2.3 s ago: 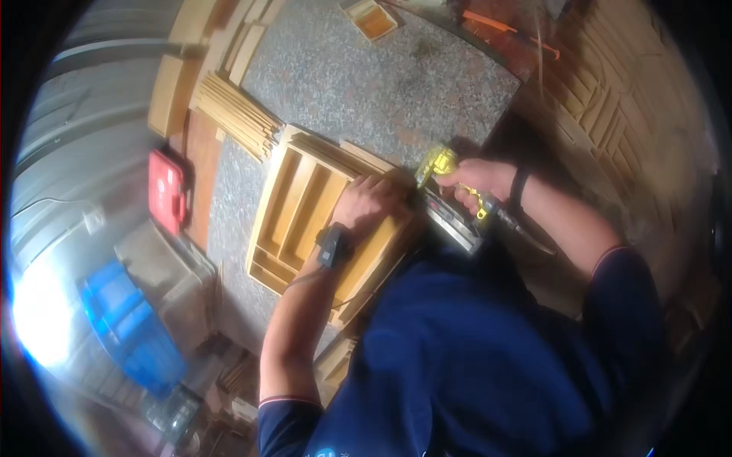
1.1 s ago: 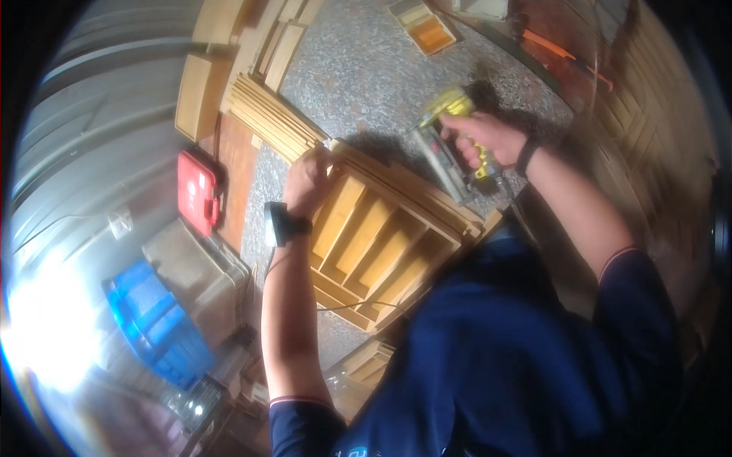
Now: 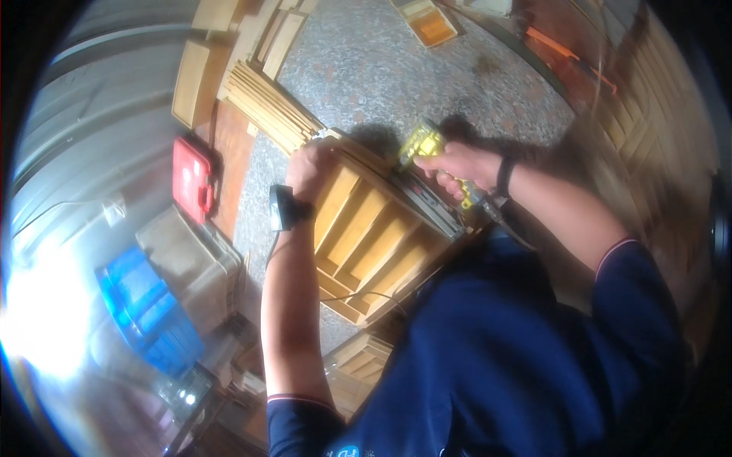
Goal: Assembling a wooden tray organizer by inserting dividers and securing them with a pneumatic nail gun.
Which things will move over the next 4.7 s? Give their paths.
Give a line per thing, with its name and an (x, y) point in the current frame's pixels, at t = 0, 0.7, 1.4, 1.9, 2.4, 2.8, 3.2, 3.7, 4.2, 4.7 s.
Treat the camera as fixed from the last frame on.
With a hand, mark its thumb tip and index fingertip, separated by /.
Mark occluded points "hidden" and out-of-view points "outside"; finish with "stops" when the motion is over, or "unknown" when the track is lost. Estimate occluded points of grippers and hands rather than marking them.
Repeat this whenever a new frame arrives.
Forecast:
yellow pneumatic nail gun: (435, 171) (495, 164) (495, 153) (495, 153) (495, 153) (495, 153) (495, 153) (495, 153) (495, 153) (486, 146)
wooden divided tray: (364, 242) (366, 237) (273, 263) (349, 253) (362, 248) (363, 241) (363, 241) (360, 239) (357, 236) (360, 233)
thin wooden strip: hidden hidden hidden hidden (280, 112) (307, 119) (387, 192) (394, 191) (389, 189) (396, 184)
left hand: (336, 157)/(336, 148) (397, 211)/(409, 194) (187, 262)/(182, 247) (299, 302)/(300, 305) (318, 297)/(319, 301) (286, 279)/(279, 275) (333, 145)/(317, 132) (350, 157)/(332, 149) (418, 226)/(418, 216) (424, 221)/(425, 218)
right hand: (417, 163)/(432, 176) (494, 151)/(495, 165) (459, 222)/(470, 210) (381, 166)/(390, 165) (322, 144)/(326, 135) (361, 157)/(364, 153) (444, 228)/(445, 219) (443, 240)/(448, 232) (477, 204)/(488, 199) (478, 129)/(484, 140)

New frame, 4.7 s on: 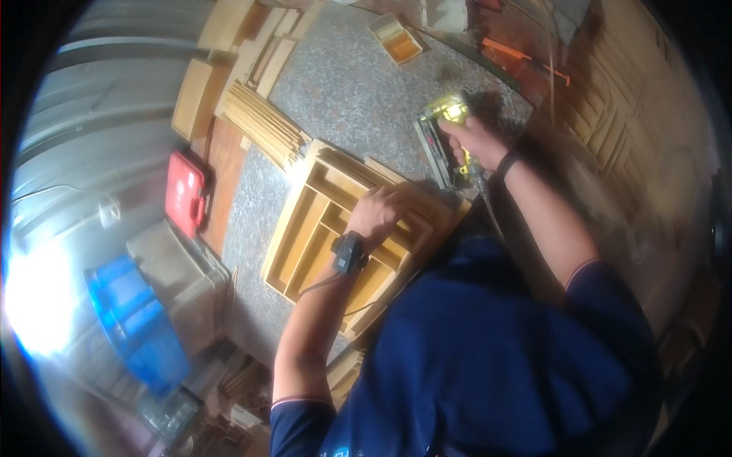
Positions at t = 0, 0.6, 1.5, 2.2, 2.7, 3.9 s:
yellow pneumatic nail gun: (448, 137) (459, 207) (459, 137) (362, 142) (392, 158) (459, 137)
wooden divided tray: (341, 242) (338, 242) (346, 242) (339, 246) (342, 245) (344, 262)
thin wooden strip: (372, 181) (368, 184) (376, 186) (360, 189) (367, 189) (374, 212)
left hand: (399, 214)/(400, 210) (396, 216)/(398, 212) (348, 174)/(344, 148) (320, 162)/(319, 155) (320, 166)/(319, 162) (330, 326)/(327, 324)
right hand: (441, 124)/(448, 135) (447, 200)/(458, 212) (453, 121)/(459, 140) (344, 129)/(357, 145) (373, 147)/(389, 161) (388, 222)/(398, 197)

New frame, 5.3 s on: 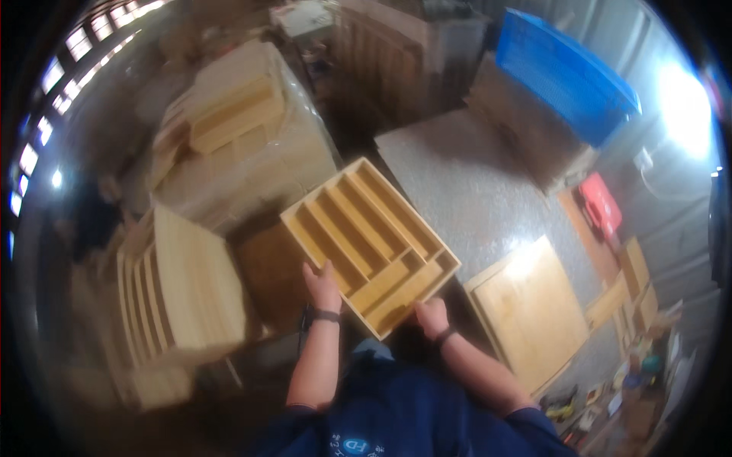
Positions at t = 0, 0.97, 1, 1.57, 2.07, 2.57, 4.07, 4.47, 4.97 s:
wooden divided tray: (369, 247) (371, 215) (370, 214) (494, 385) stops
wooden divided tray: hidden hidden hidden outside outside outside outside (542, 447) (543, 291)
left hand: (330, 263)/(311, 257) (307, 230)/(305, 230) (311, 230)/(309, 232) (407, 209)/(403, 203) (500, 422)/(494, 419) outside outside (557, 445)/(570, 425) (547, 264)/(540, 252)
right hand: (413, 305)/(413, 310) (372, 274)/(370, 277) (374, 276)/(373, 279) (490, 383)/(487, 385) outside outside outside outside (543, 353)/(535, 351)

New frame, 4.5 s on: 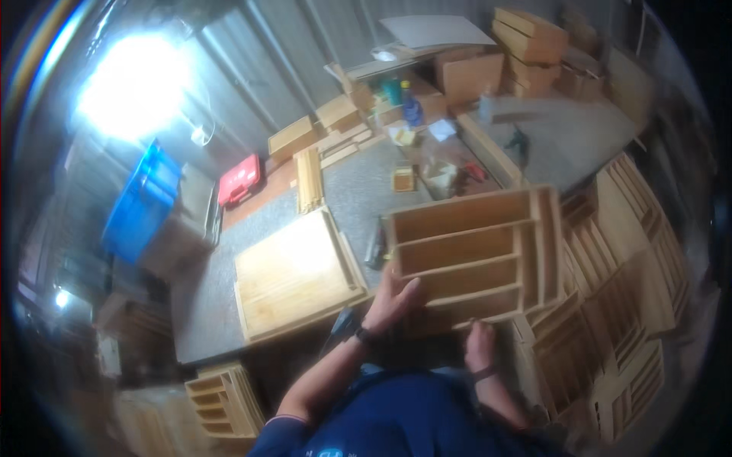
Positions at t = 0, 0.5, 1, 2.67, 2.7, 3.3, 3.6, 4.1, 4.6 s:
wooden divided tray: (475, 260) (276, 276) (289, 272) (297, 253) stops
thin wooden strip: hidden hidden hidden (325, 164) (325, 164) (343, 214) (342, 221) stops
left hand: (411, 281)/(392, 260) (222, 292)/(222, 291) (238, 275)/(237, 277) (293, 217)/(295, 217) (295, 215)/(296, 215) (328, 191)/(324, 186) (337, 192)/(332, 183) (334, 210)/(329, 202) (337, 246)/(342, 245)
right hand: (474, 319)/(468, 327) (305, 296)/(304, 303) (310, 296)/(312, 305) (330, 189)/(330, 190) (332, 187)/(331, 188) (355, 241)/(357, 241) (354, 256)/(355, 256) (345, 262)/(349, 264) (404, 230)/(414, 229)

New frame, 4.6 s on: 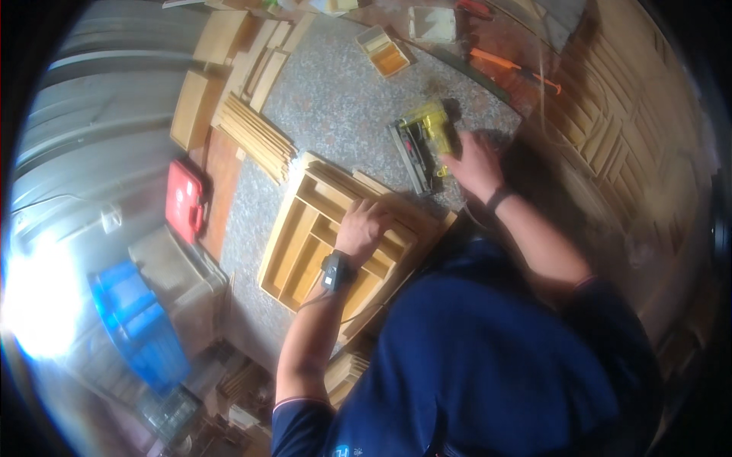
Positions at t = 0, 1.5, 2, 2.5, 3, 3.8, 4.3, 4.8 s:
yellow pneumatic nail gun: (423, 143) (441, 208) (412, 132) (353, 154) (351, 153) (428, 201) (443, 150) (443, 147)
wooden divided tray: (334, 251) (333, 248) (334, 246) (332, 246) (332, 245) (338, 246) (329, 255) (266, 270)
thin wooden strip: (364, 194) (358, 196) (359, 198) (355, 200) (354, 199) (360, 199) (352, 203) (196, 288)
left hand: (385, 225)/(389, 219) (381, 229)/(385, 222) (316, 180)/(311, 163) (309, 177)/(312, 170) (312, 176)/(315, 166) (310, 178)/(311, 170) (331, 213)/(347, 198) (207, 295)/(207, 297)
right hand: (452, 149)/(464, 141) (432, 198)/(443, 208) (404, 114)/(412, 130) (336, 144)/(352, 153) (332, 142)/(348, 154) (417, 192)/(429, 204) (460, 155)/(473, 148) (376, 223)/(385, 214)

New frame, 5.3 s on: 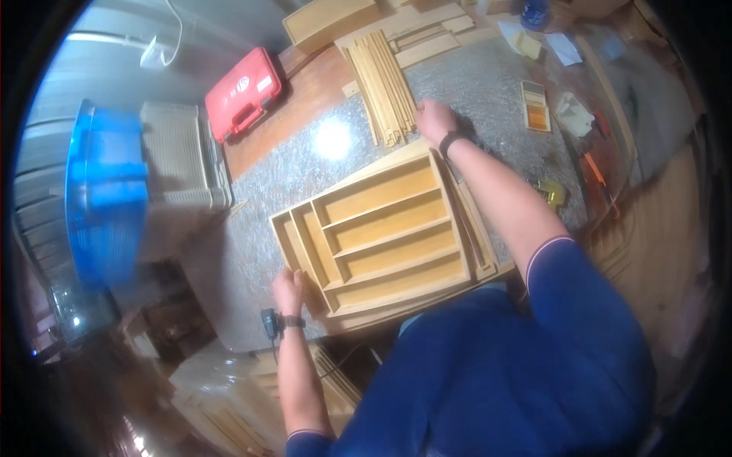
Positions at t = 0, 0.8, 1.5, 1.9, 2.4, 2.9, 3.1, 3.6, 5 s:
yellow pneumatic nail gun: (549, 193) (549, 193) (549, 193) (549, 193) (549, 193) (540, 190) (533, 218) (525, 256) (535, 167)
wooden divided tray: (372, 236) (397, 230) (415, 234) (410, 236) (411, 229) (412, 230) (415, 225) (410, 226) (427, 222)
thin wooden strip: (403, 75) (437, 115) (470, 192) (467, 195) (472, 197) (470, 198) (472, 196) (468, 193) (475, 196)
left hand: (298, 272)/(293, 276) (315, 242)/(296, 236) (452, 138)/(437, 122) (445, 140)/(432, 131) (476, 241)/(482, 229) (475, 243)/(479, 236) (478, 241)/(483, 232) (478, 242)/(482, 232) (447, 142)/(450, 133)
right hand: (418, 111)/(418, 112) (461, 168)/(459, 169) (495, 243)/(496, 243) (491, 252)/(492, 254) (546, 229)/(553, 225) (545, 194)/(549, 198) (531, 210)/(534, 220) (523, 246)/(521, 256) (541, 153)/(533, 167)

